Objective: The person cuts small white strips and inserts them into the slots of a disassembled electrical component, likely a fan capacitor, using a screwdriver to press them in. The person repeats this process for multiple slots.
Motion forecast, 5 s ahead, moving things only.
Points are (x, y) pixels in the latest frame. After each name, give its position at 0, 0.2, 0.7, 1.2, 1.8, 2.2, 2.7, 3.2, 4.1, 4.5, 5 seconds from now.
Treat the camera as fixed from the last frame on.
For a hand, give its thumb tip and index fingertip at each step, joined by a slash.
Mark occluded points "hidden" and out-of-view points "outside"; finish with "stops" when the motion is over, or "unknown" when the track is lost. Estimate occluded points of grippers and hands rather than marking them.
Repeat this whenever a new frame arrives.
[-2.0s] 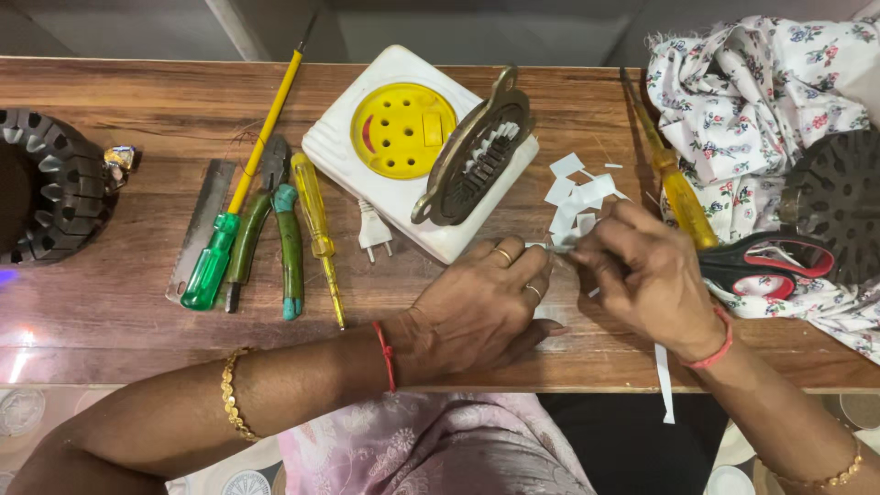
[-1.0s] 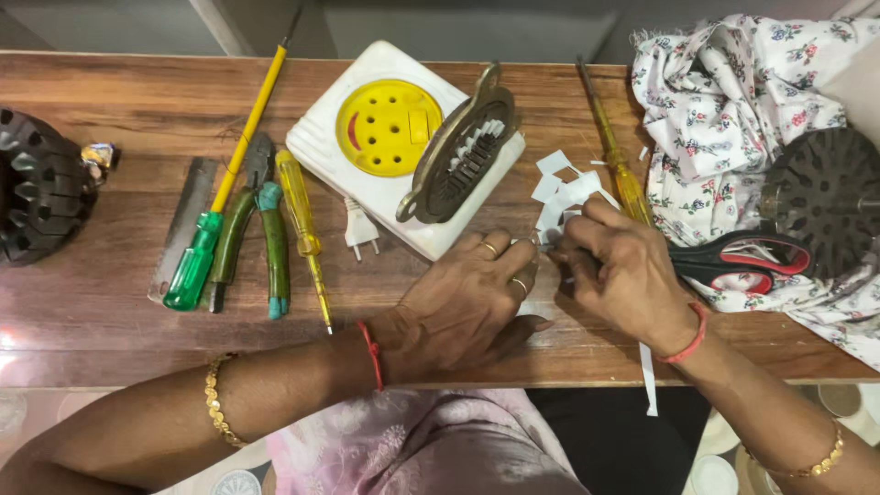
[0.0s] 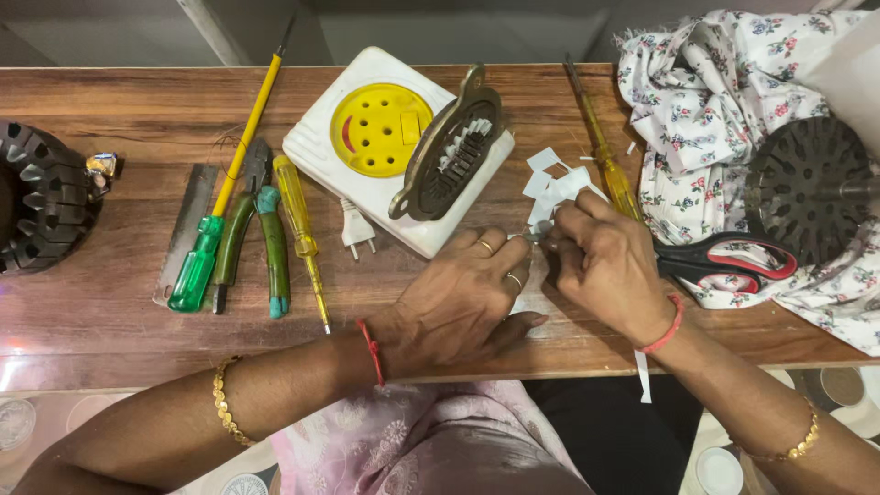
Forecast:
left hand: (528, 325)/(524, 272) (530, 323)/(515, 277) (531, 327)/(514, 279) (537, 310)/(527, 255) (526, 300)/(518, 223) (524, 300)/(517, 211) (522, 304)/(513, 224) (526, 311)/(521, 231) (522, 314)/(547, 248) (525, 323)/(529, 257) (524, 325)/(527, 256)
right hand: (565, 240)/(559, 232) (567, 237)/(563, 232) (574, 230)/(570, 231) (568, 254)/(558, 241) (569, 272)/(564, 256) (555, 258)/(568, 255) (569, 264)/(566, 258) (579, 277)/(565, 262) (579, 251)/(564, 238) stops

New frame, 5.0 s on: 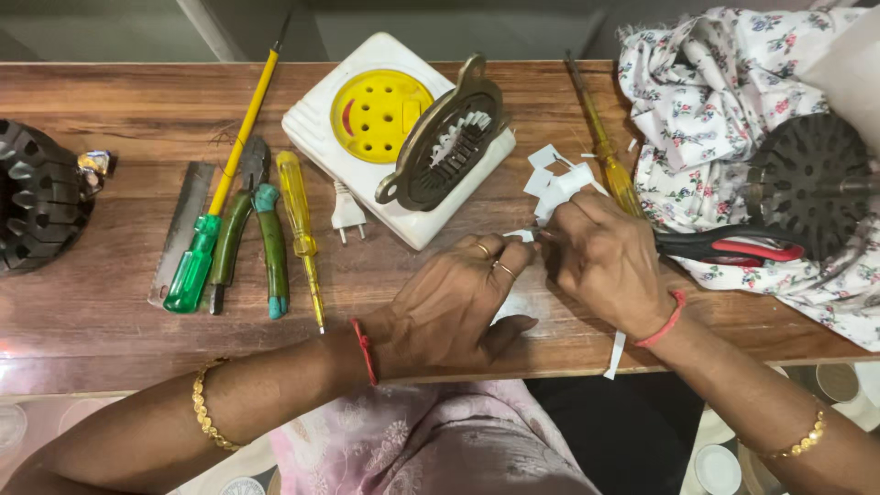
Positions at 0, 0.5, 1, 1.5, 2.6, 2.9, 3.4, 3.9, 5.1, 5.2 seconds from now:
scissors with black and red handles: (668, 243) (729, 239) (726, 215) stops
small white paper piece: (520, 235) (526, 234) (520, 244) (536, 249) (555, 212) (556, 215) (556, 222) (549, 225) (552, 239) (552, 240)
left hand: (520, 325)/(523, 254) (515, 308)/(528, 261) (488, 280)/(513, 225) (514, 268)/(522, 209) (537, 213)/(543, 214) (540, 218)/(545, 219) (553, 228)/(545, 235) (548, 229)/(541, 235) (544, 248)/(533, 245) (545, 249)/(536, 246)
right hand: (572, 246)/(561, 229) (617, 197)/(614, 188) (553, 249)/(542, 213) (560, 252)/(560, 239) (560, 214)/(559, 206) (560, 217)/(556, 211) (560, 228)/(559, 220) (554, 232)/(558, 228) (563, 252)/(564, 241) (564, 253)/(549, 237)

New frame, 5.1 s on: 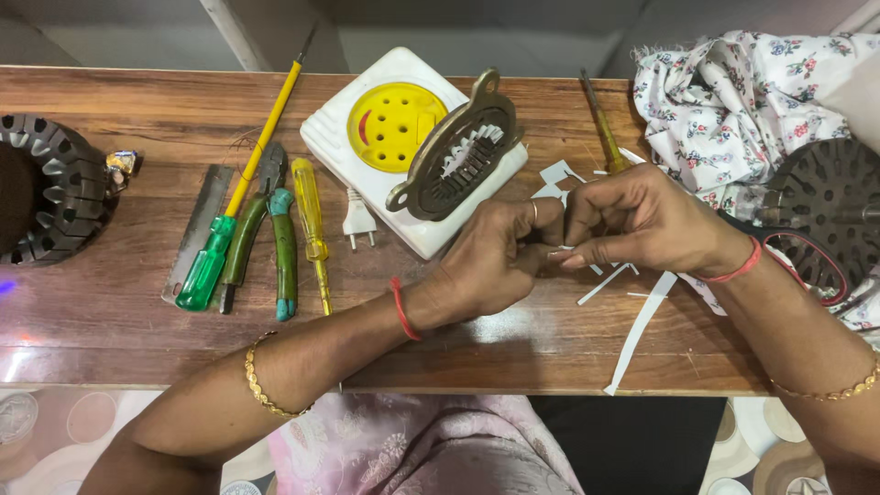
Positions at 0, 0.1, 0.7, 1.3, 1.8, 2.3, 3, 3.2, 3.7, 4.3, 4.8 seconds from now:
scissors with black and red handles: (736, 228) (736, 228) (736, 228) (736, 228) (736, 228) (736, 228) (736, 228) (736, 228) (703, 201) (722, 249) (817, 198)
small white paper piece: (564, 249) (564, 250) (572, 218) (560, 231) (553, 239) (547, 237) (541, 246) (547, 245) (537, 259) (529, 254) (527, 254)
left hand: (555, 257)/(545, 253) (557, 259)/(548, 255) (558, 221)/(557, 223) (539, 229)/(546, 224) (553, 231)/(546, 231) (546, 225)/(541, 227) (547, 225)/(545, 241) (552, 245)/(542, 249) (510, 271)/(525, 257) (512, 309)/(542, 266) (520, 309)/(540, 270)
right hand: (574, 262)/(575, 251) (575, 263)/(561, 247) (574, 242)/(579, 229) (576, 245)/(574, 242) (558, 249)/(572, 247) (560, 245)/(579, 243) (557, 256)/(576, 253) (586, 247)/(587, 239) (668, 182)/(656, 148) (642, 265)/(615, 234) (627, 268)/(602, 249)

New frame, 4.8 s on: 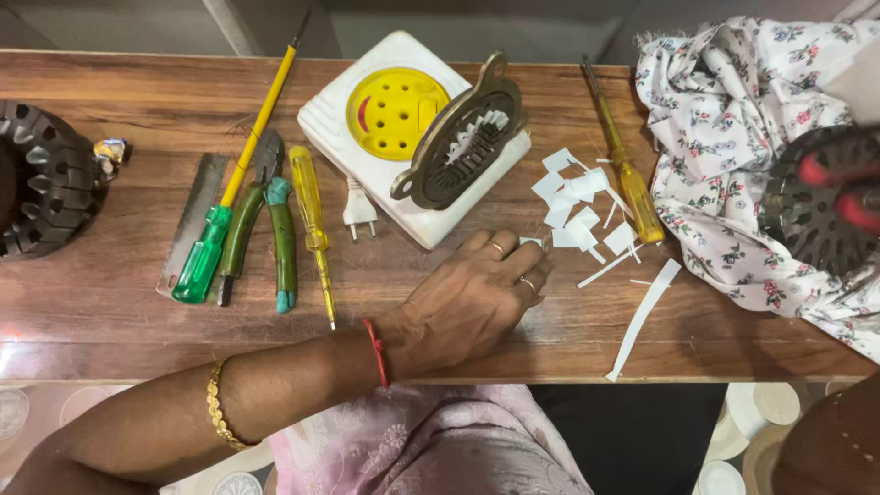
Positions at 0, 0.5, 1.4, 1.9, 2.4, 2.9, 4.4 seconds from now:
scissors with black and red handles: (842, 186) (728, 254) (686, 271) (687, 277) (695, 281) (690, 263) (690, 288)
left hand: (523, 300)/(543, 260) (524, 305)/(537, 274) (526, 309)/(526, 285) (514, 315)/(522, 286) (530, 311)/(541, 262) (535, 321)/(531, 284) (533, 331)/(518, 302)
right hand: (634, 259)/(608, 239) (608, 260)/(589, 245) (589, 268)/(573, 253) (581, 258)/(571, 249) (585, 249)/(574, 241) (582, 263)/(573, 252) (587, 260)/(576, 246)

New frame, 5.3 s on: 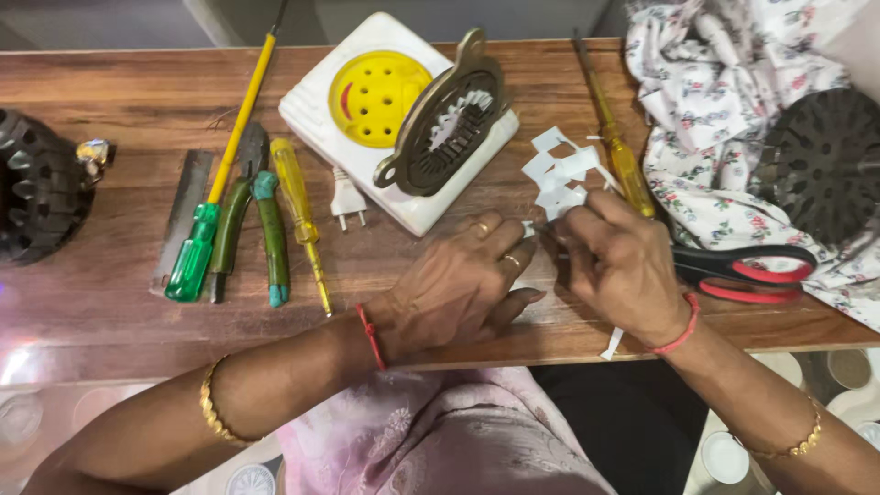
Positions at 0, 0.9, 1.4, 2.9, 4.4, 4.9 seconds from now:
scissors with black and red handles: (682, 263) (675, 256) (682, 254) (682, 255) (666, 253) (693, 274)
left hand: (532, 298)/(525, 251) (531, 295)/(515, 182) (521, 303)/(528, 178) (533, 322)/(538, 189) (531, 321)/(516, 187) (519, 275)/(529, 180)
right hand: (574, 237)/(564, 230) (578, 255)/(568, 243) (583, 260)/(572, 249) (586, 273)/(564, 251) (586, 291)/(570, 267) (585, 222)/(589, 201)

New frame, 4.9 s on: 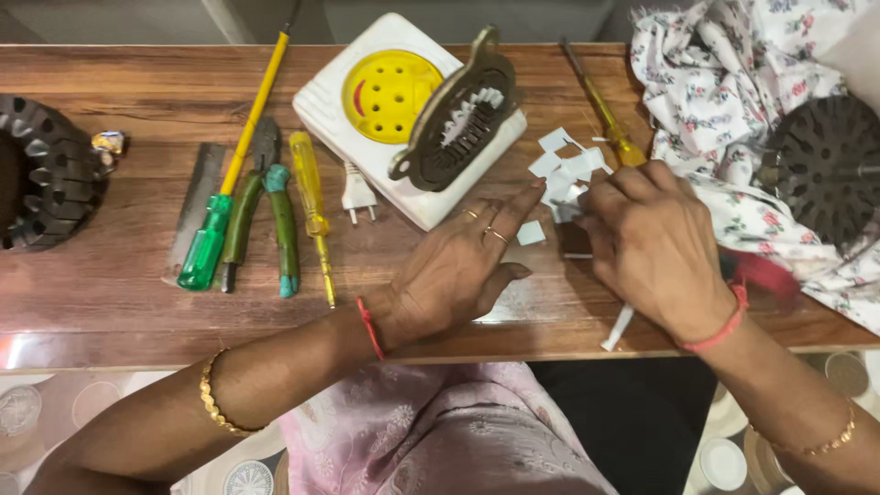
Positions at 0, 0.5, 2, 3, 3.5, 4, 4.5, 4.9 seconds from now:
scissors with black and red handles: (701, 264) (663, 257) stops
small white paper piece: (531, 232) (528, 238) (548, 191) (545, 208) (545, 204) (547, 212) hidden hidden
left hand: (525, 273)/(537, 178) (519, 271)/(532, 183) (534, 200)/(534, 200) (532, 210)/(534, 206) (536, 207)/(535, 203) (535, 229)/(546, 210) (536, 217)/(541, 212) (524, 214)/(539, 203)
right hand: (591, 222)/(595, 201) (562, 238)/(549, 212) (563, 202)/(563, 195) (567, 223)/(568, 201) (576, 217)/(567, 198) (562, 215)/(562, 210) stops

